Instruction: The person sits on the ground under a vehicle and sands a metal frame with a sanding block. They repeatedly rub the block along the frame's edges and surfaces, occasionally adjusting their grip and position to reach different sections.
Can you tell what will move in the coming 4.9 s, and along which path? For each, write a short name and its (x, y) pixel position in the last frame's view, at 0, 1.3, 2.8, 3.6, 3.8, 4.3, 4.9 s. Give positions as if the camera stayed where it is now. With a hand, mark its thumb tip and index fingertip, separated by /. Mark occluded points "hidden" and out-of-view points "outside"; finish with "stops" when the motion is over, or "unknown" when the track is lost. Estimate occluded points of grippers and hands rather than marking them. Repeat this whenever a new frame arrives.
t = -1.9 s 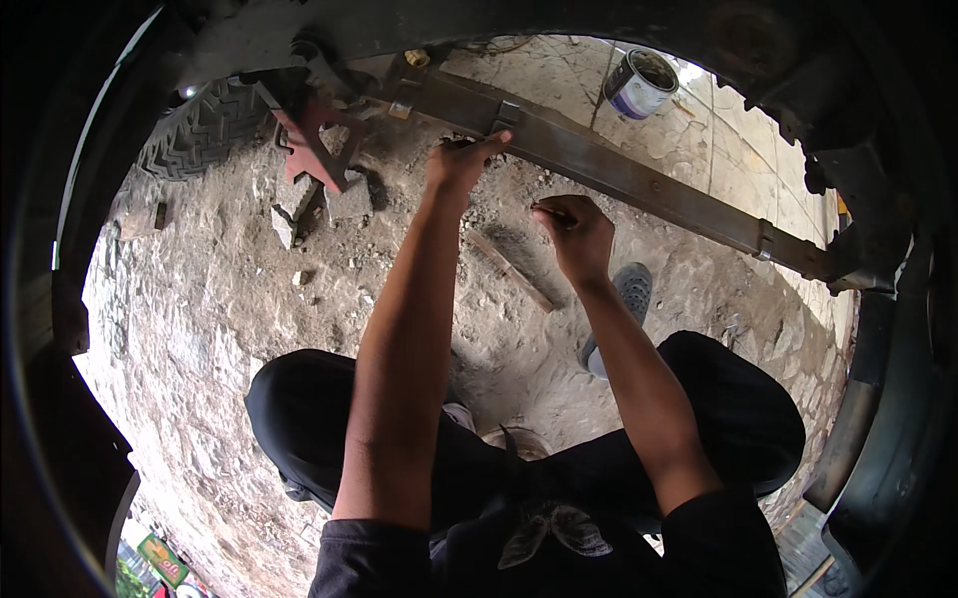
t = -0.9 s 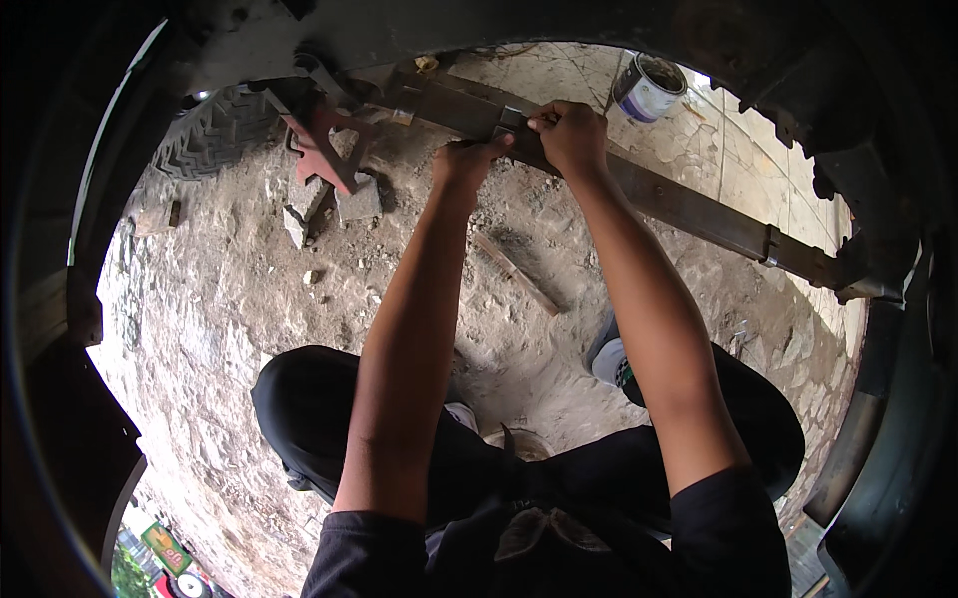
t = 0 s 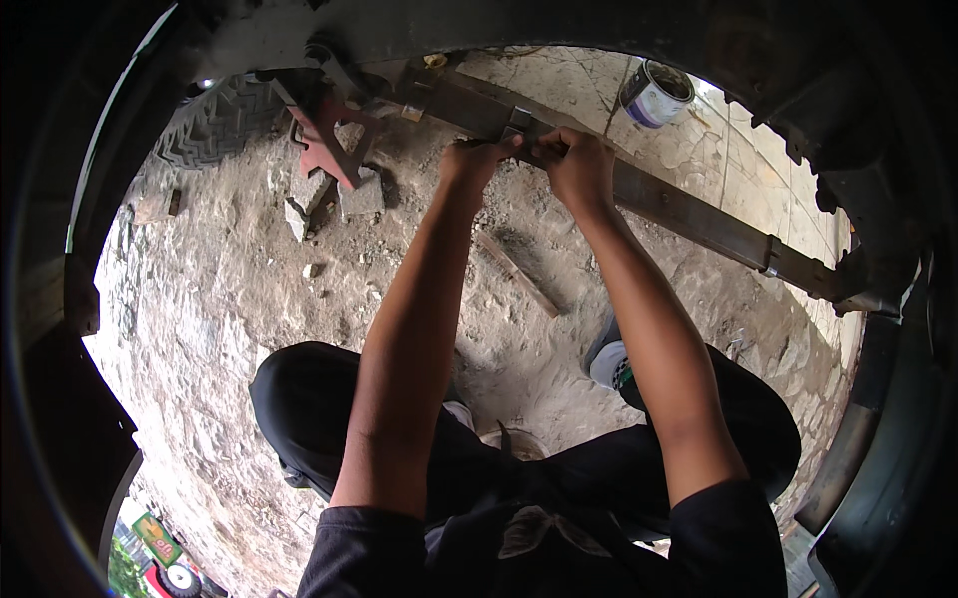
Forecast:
reddish-brown folded sandpaper: (545, 148) (564, 136) (576, 161) (606, 138) (586, 162) (606, 154) (612, 179)
right hand: (536, 138)/(541, 137) (554, 140)/(557, 136) (564, 148)/(575, 147) (581, 135)/(592, 140) (573, 151)/(585, 155) (590, 149)/(600, 156) (604, 161)/(614, 164)

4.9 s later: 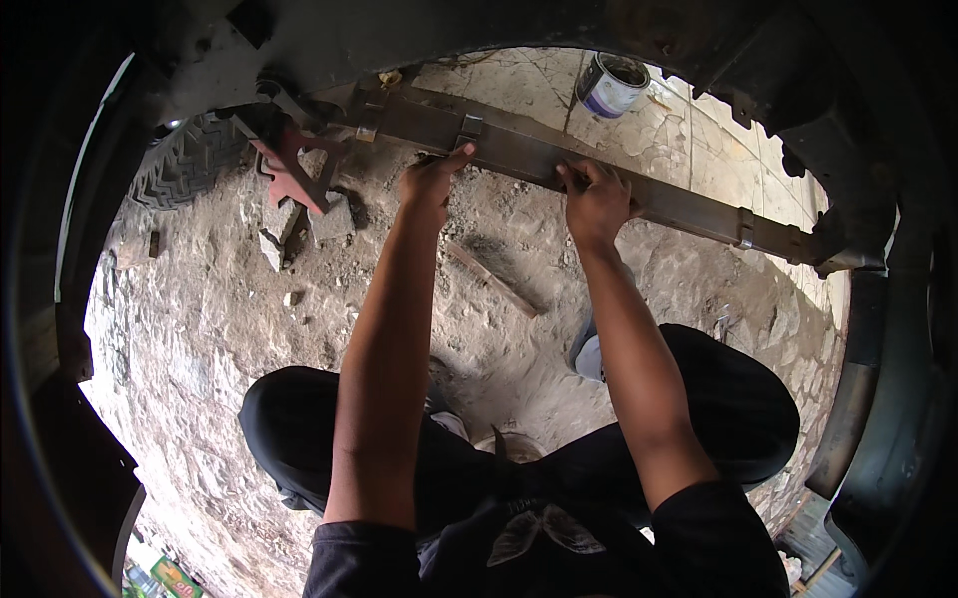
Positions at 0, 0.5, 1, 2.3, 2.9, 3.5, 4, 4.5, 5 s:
reddish-brown folded sandpaper: (575, 175) (589, 151) (576, 182) (456, 200) (511, 217) (518, 193) (527, 224) (500, 217) (473, 217)
left hand: (476, 147)/(454, 153) (472, 142)/(456, 152) (469, 145)/(450, 158) (475, 209)/(459, 183) (503, 193)/(496, 171) (497, 161)/(487, 149) (512, 210)/(506, 191) (483, 193)/(481, 188) (463, 192)/(455, 183)
right hand: (564, 158)/(575, 159) (572, 152)/(582, 153) (571, 172)/(582, 172) (486, 204)/(479, 167) (541, 194)/(508, 180) (551, 193)/(538, 176) (541, 221)/(534, 208) (517, 221)/(503, 203) (485, 212)/(475, 192)

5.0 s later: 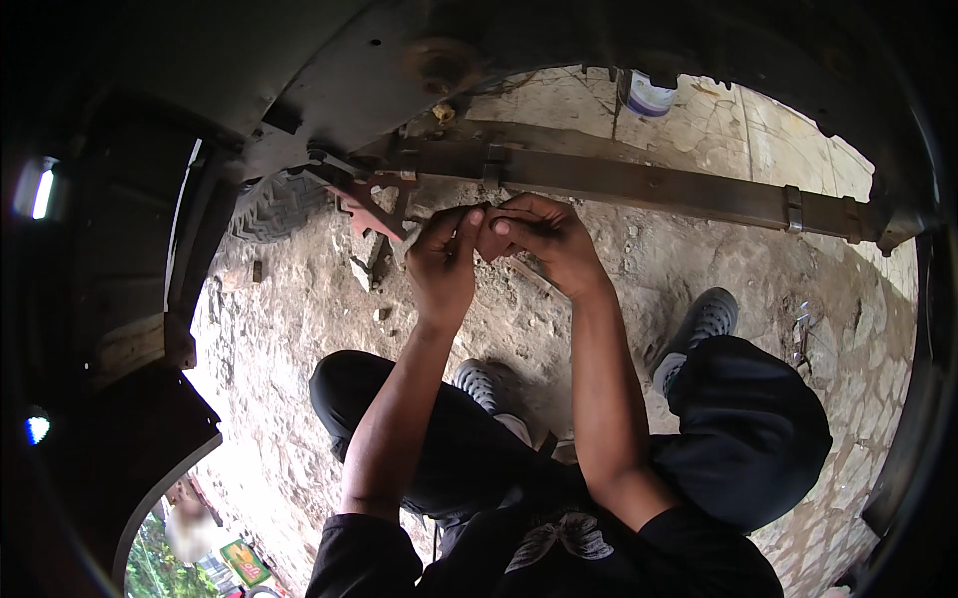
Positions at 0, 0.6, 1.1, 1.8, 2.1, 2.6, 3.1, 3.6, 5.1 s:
reddish-brown folded sandpaper: (491, 235) (485, 241) (535, 242) (665, 254) (739, 245) (735, 175) (746, 177) (736, 183) (710, 172)
left hand: (477, 215)/(475, 208) (480, 231)/(492, 229) (528, 244)/(528, 235) (651, 253)/(649, 230) (724, 240)/(719, 228) (747, 190)/(736, 169) (750, 209)/(733, 182) (732, 202)/(728, 186) (715, 193)/(701, 177)
right hand: (497, 230)/(492, 214) (490, 228)/(473, 212) (549, 250)/(535, 234) (668, 255)/(668, 242) (758, 262)/(751, 256) (782, 175)/(774, 161) (792, 176)/(789, 159) stops

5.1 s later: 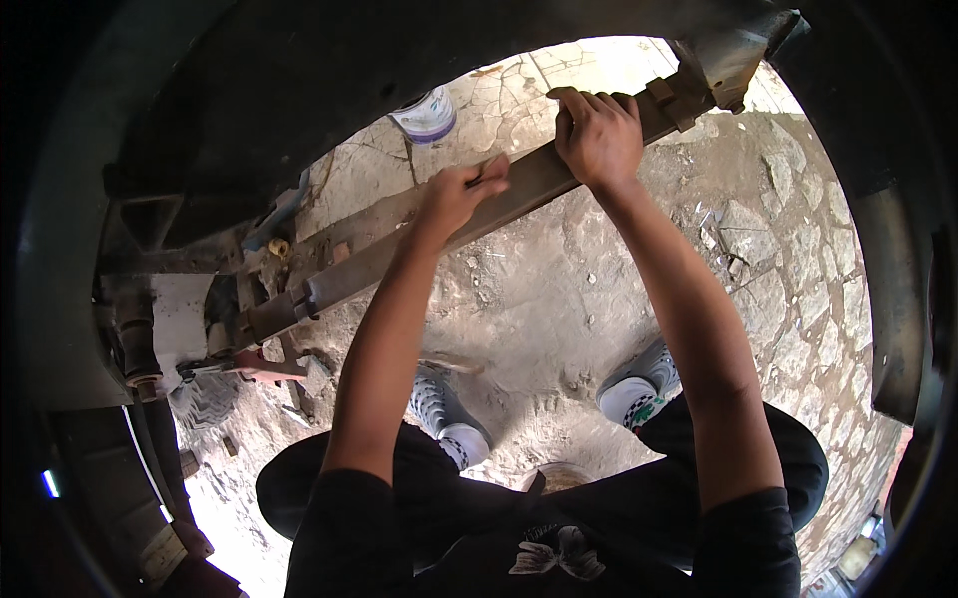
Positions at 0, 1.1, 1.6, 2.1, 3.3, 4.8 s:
reddish-brown folded sandpaper: (491, 169) (461, 176) (466, 179) (454, 199) (500, 187) (529, 180)
left hand: (504, 188)/(489, 178) (480, 193)/(463, 184) (487, 196)/(469, 190) (471, 217)/(455, 200) (505, 216)/(465, 152) (534, 209)/(487, 147)

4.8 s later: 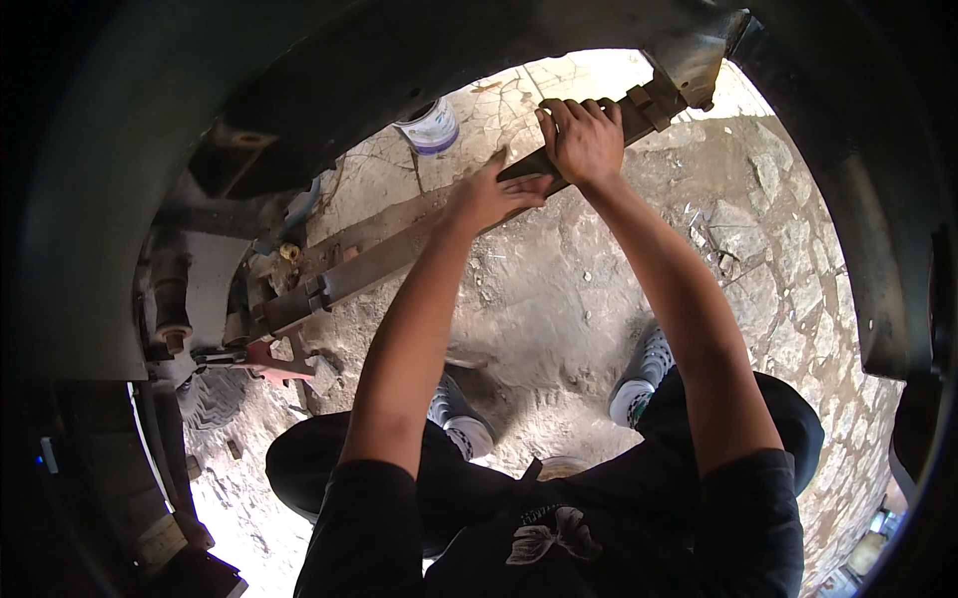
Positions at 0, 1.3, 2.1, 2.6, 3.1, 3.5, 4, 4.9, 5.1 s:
reddish-brown folded sandpaper: (530, 184) (490, 181) (532, 204) (619, 219) (627, 246) (659, 183) (594, 121) (670, 137) (714, 132)
left hand: (534, 209)/(492, 154) (502, 192)/(490, 169) (530, 221)/(527, 177) (596, 234)/(603, 202) (618, 258)/(615, 234) (625, 239)/(611, 201) (581, 175)/(567, 143) (622, 146)/(609, 118) (658, 117)/(680, 118)
right hand: (543, 112)/(550, 107) (598, 161)/(595, 142) (554, 201)/(535, 200) (618, 216)/(611, 216) (616, 248)/(630, 244) (637, 180)/(643, 175) (597, 118)/(598, 124) (663, 130)/(665, 101) (696, 137)/(715, 110)

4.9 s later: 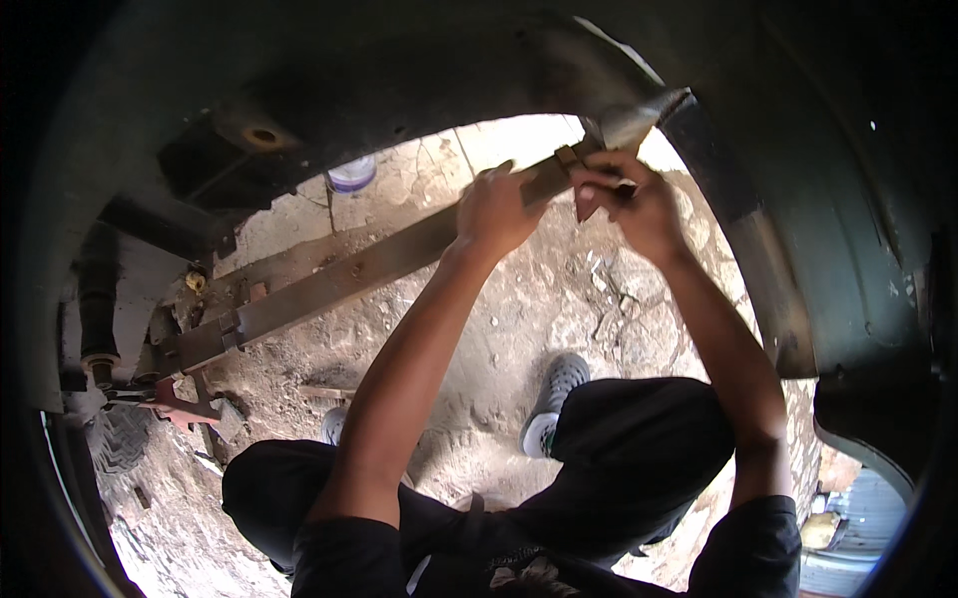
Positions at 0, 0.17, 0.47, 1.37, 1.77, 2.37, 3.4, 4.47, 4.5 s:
reddish-brown folded sandpaper: (591, 194) (636, 192) (617, 290) (645, 290) (628, 274) (633, 263) (526, 193) (517, 173) (515, 173)
left hand: (542, 200)/(532, 173) (589, 178)/(604, 178) (605, 278)/(608, 260) (625, 317)/(641, 261) (596, 257)/(588, 275) (620, 286)/(623, 272) (455, 197)/(439, 196) (461, 201)/(447, 223) (463, 203)/(448, 226)
right hand: (586, 188)/(591, 162) (620, 196)/(637, 172) (627, 281)/(637, 276) (660, 272)/(662, 244) (662, 279)/(660, 255) (625, 293)/(634, 273) (538, 250)/(524, 190) (529, 218)/(510, 176) (526, 214)/(509, 171)

